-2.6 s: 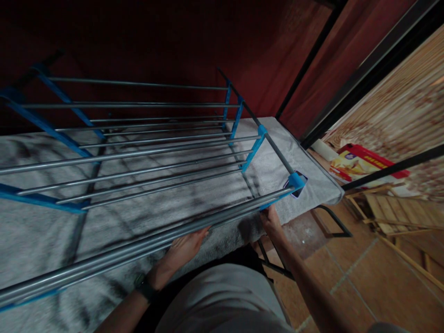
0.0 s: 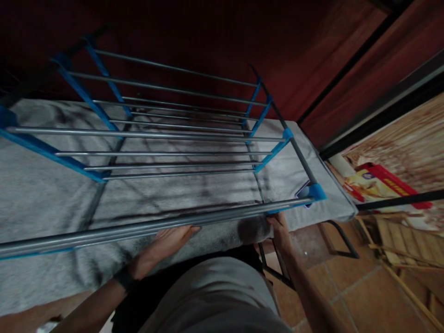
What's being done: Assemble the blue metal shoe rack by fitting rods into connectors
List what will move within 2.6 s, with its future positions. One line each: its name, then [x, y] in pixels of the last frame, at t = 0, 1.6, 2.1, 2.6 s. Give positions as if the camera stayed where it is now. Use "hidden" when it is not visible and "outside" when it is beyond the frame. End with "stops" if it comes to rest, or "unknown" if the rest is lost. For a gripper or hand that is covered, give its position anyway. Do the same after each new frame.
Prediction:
metal shoe rack with blue connectors: [180, 157] [186, 151] [188, 150] [193, 151]

